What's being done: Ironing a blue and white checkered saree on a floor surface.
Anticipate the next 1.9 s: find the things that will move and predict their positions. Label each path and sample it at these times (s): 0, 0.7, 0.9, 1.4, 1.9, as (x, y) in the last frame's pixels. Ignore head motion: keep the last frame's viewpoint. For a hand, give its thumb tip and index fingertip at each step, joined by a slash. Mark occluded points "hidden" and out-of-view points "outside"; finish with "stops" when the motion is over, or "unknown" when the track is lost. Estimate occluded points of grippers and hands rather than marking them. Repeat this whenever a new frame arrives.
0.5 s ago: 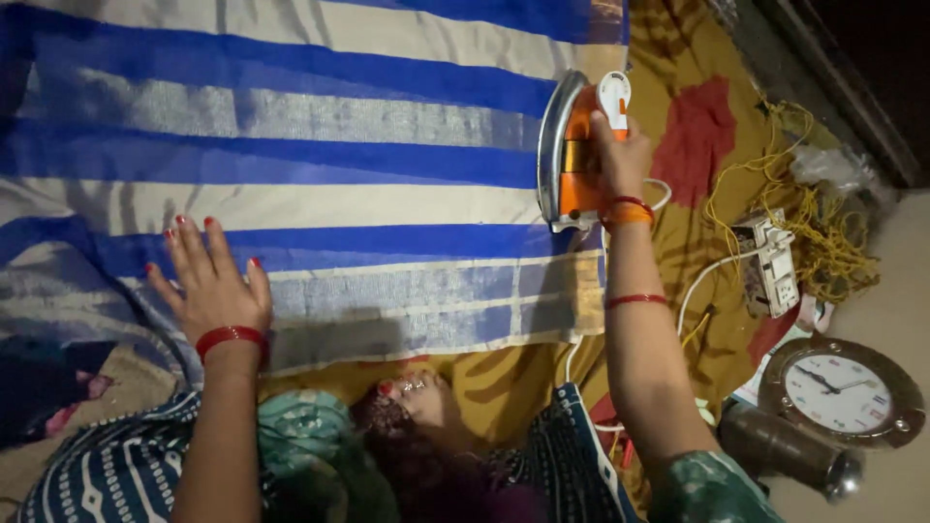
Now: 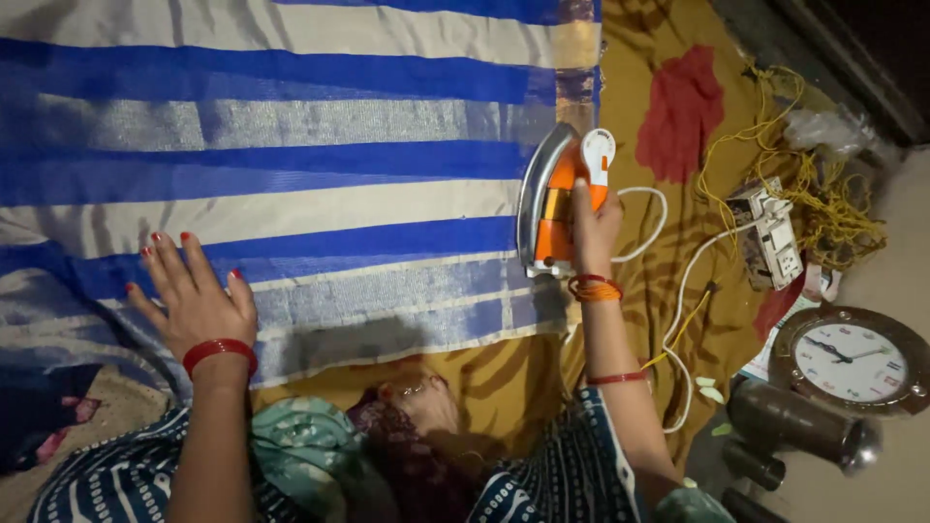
orange and white electric iron: (562, 202) (573, 185) (574, 214) (562, 207) (543, 254)
left hand: (232, 275)/(183, 235) (238, 276)/(190, 237) (239, 274)/(190, 234) (264, 279)/(231, 242) (400, 288)/(391, 247)
right hand: (581, 179)/(580, 192) (593, 161)/(592, 173) (589, 194)/(590, 197) (579, 188)/(576, 204) (609, 222)/(594, 230)

